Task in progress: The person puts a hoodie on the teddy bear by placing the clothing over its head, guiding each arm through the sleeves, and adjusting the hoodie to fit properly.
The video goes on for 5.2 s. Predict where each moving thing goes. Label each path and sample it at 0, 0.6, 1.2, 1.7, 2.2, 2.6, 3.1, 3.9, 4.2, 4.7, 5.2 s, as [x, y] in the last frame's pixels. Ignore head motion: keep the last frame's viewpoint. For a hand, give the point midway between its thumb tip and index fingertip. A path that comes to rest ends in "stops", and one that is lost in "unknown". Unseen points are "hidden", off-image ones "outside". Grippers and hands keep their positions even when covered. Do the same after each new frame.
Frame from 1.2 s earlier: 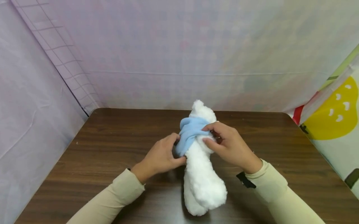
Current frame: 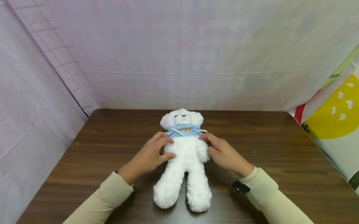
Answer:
white teddy bear: [186, 154] [192, 154] [191, 154] [190, 154] [190, 155] [190, 155] [189, 159] [189, 161] [188, 160] [194, 158] [191, 160]
light blue toy hoodie: [185, 131] [191, 131] [190, 133] [188, 133] [190, 133] [189, 136] [190, 143] stops
left hand: [180, 149] [190, 145] [188, 145] [187, 146] [187, 146] [187, 149] [183, 152] [181, 151] [180, 153] [189, 152] [187, 155]
right hand: [207, 143] [209, 141] [207, 142] [206, 144] [204, 145] [202, 148] [206, 151] [209, 152] [212, 147] [209, 139] [208, 141]

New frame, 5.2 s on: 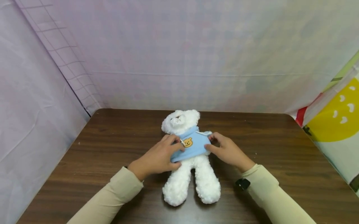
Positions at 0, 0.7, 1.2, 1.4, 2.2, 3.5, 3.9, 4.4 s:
light blue toy hoodie: [191, 144] [191, 144] [193, 143] [196, 140] [194, 141] [195, 145] [198, 144] hidden
left hand: [188, 156] [189, 158] [190, 154] [195, 152] [200, 154] [196, 161] [199, 158] unknown
right hand: [210, 142] [212, 148] [220, 142] [222, 141] [214, 144] [224, 141] [223, 142] unknown

